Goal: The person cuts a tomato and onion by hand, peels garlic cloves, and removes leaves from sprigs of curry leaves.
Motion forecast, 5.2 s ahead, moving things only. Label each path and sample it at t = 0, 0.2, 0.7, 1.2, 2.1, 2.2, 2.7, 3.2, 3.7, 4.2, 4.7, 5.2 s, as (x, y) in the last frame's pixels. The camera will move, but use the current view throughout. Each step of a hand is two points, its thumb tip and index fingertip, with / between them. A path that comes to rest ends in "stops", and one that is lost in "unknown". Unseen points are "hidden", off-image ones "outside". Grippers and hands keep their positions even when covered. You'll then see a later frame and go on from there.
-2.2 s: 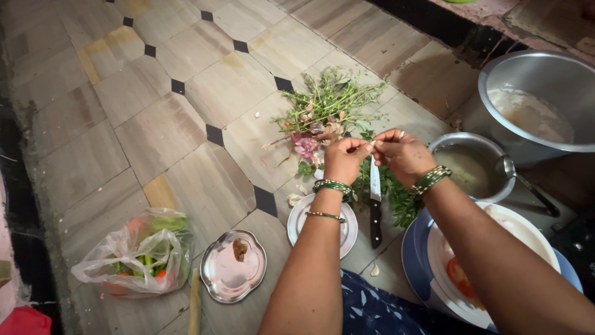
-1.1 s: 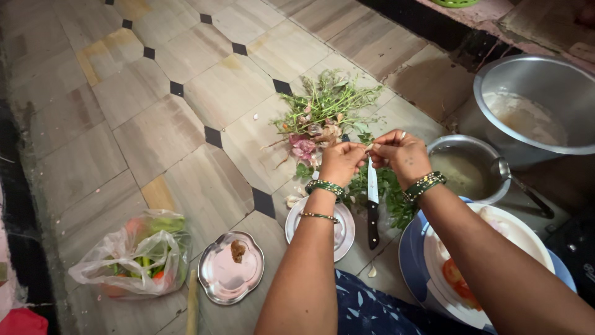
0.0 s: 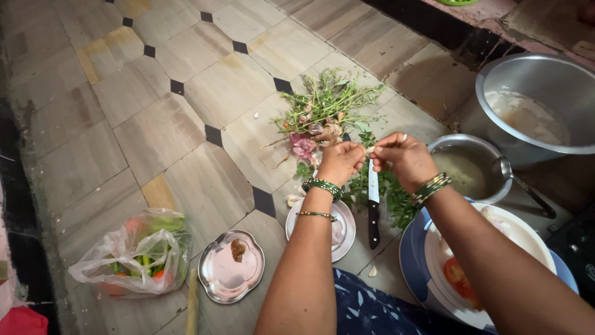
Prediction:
left hand: (362, 148)/(364, 154) (364, 151)/(363, 154) (365, 151)/(369, 153) (361, 152)/(366, 153) (368, 157)/(364, 156) (362, 153)/(358, 151) (366, 152)/(366, 140) (376, 159)/(370, 150) (376, 161)/(367, 157) (364, 152)/(364, 141) (364, 150)/(366, 145) (365, 148)/(365, 148)
right hand: (379, 147)/(380, 146) (376, 151)/(379, 149) (382, 150)/(377, 148) (383, 148)/(379, 148) (379, 154)/(374, 155) (379, 154)/(376, 158) (380, 147)/(380, 150) (378, 145)/(375, 144) stops

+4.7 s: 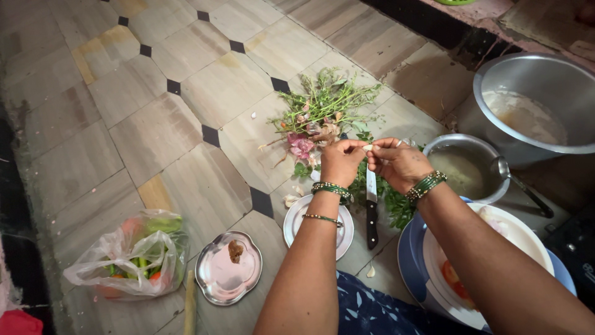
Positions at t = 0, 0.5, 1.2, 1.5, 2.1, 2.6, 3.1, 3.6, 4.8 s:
small garlic clove: (368, 147) (370, 150) (372, 148) (375, 149) (388, 150) (377, 149) hidden hidden hidden
left hand: (362, 149)/(364, 144) (363, 147)/(363, 147) (364, 150)/(364, 150) (359, 151)/(360, 152) (358, 152)/(354, 152) (374, 154)/(374, 154) (345, 149)/(345, 150) (344, 195)/(341, 191) (303, 154)/(305, 152)
right hand: (374, 146)/(372, 146) (378, 148)/(372, 145) (375, 147)/(369, 143) (381, 147)/(372, 142) (395, 148)/(393, 146) (385, 150)/(383, 151) (372, 166)/(369, 165) (363, 220)/(361, 220) (326, 232)/(328, 226)

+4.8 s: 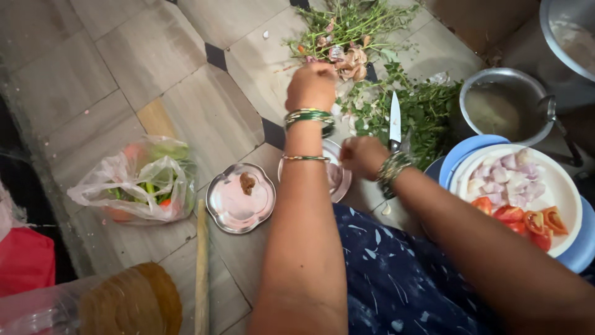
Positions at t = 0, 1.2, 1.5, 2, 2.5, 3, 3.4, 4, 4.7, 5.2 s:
partial garlic bulb: hidden (393, 90) (404, 85) (399, 80) (396, 84) (344, 96) hidden hidden (316, 122) (316, 122)
small garlic clove: hidden hidden hidden hidden hidden (404, 90) (394, 92) (391, 86) stops
left hand: (330, 76)/(332, 74) (377, 94)/(379, 92) (384, 89)/(385, 89) (383, 85)/(388, 81) (385, 91)/(390, 85) (344, 103)/(340, 98) (330, 103)/(327, 101) (388, 85)/(386, 92) (389, 72)/(386, 84) (383, 79)/(383, 85)
right hand: (344, 165)/(347, 160) (389, 102)/(391, 84) (395, 99)/(403, 79) (402, 89)/(402, 86) (396, 92)/(397, 94) (410, 90)/(409, 92) (398, 94)/(395, 89) (393, 91)/(395, 88) (395, 83)/(395, 78) (400, 82)/(400, 76)

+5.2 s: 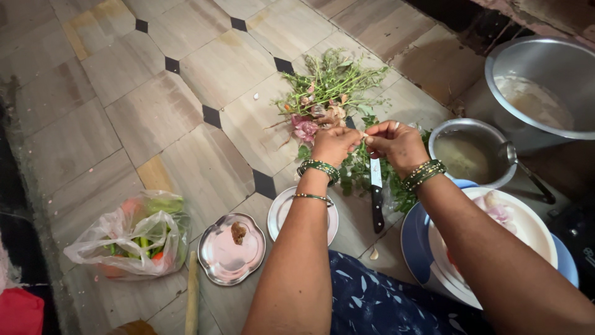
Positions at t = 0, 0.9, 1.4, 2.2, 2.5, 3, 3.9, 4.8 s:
left hand: (357, 133)/(357, 139) (352, 130)/(352, 140) (363, 133)/(358, 137) (364, 132)/(363, 137) (358, 135)/(361, 129) (359, 133)/(363, 137) (361, 134)/(365, 129) (353, 131)/(354, 136)

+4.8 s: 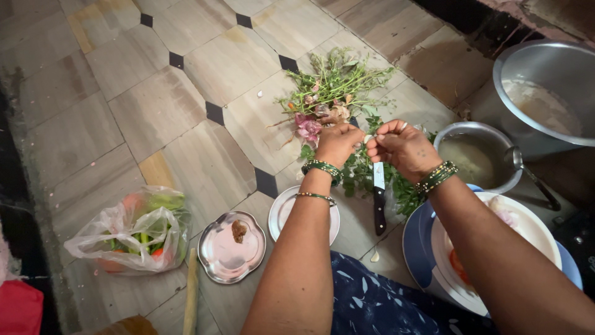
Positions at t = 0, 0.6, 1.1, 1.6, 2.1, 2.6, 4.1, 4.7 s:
partial garlic bulb: (300, 174) (300, 174) (300, 174) (300, 174) (300, 174) (300, 174) (356, 149) (355, 149)
left hand: (360, 133)/(361, 138) (357, 131)/(361, 136) (352, 134)/(340, 129) (337, 138)/(329, 129) (330, 132)/(323, 123) (322, 139)/(316, 130) (348, 148)/(351, 149) (352, 151)/(354, 152)
right hand: (380, 135)/(378, 132) (381, 136)/(383, 133) (364, 177)/(366, 178) (352, 211)/(353, 209) (355, 199)/(356, 199) (356, 197)/(358, 198) (358, 155)/(364, 153) (358, 154)/(362, 153)

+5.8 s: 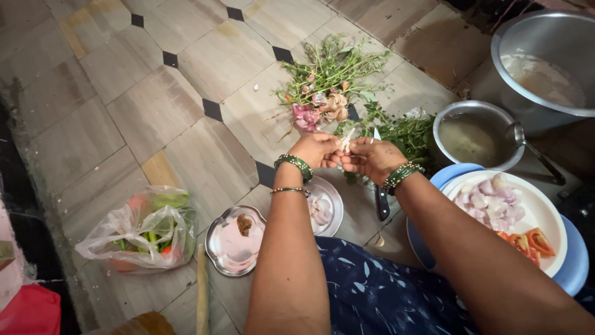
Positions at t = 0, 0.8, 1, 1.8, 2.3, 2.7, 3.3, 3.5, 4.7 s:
partial garlic bulb: (344, 144) hidden hidden hidden (292, 155) stops
small garlic clove: hidden (359, 139) (359, 137) (354, 131) (350, 124) (348, 120) (359, 115) (357, 117) (352, 119)
left hand: (338, 142)/(342, 145) (332, 135)/(330, 129) (352, 131)/(352, 129) (350, 130)/(348, 137) (348, 124)/(348, 132) (342, 115)/(343, 128) (352, 116)/(352, 114) (354, 119)/(353, 115) (348, 116)/(349, 120)
right hand: (353, 145)/(350, 145) (361, 138)/(358, 136) (365, 136)/(360, 133) (358, 131)/(359, 131) (355, 126)/(356, 123) (354, 119)/(355, 117) (365, 114)/(367, 112) (363, 118)/(364, 117) (354, 121)/(356, 117)

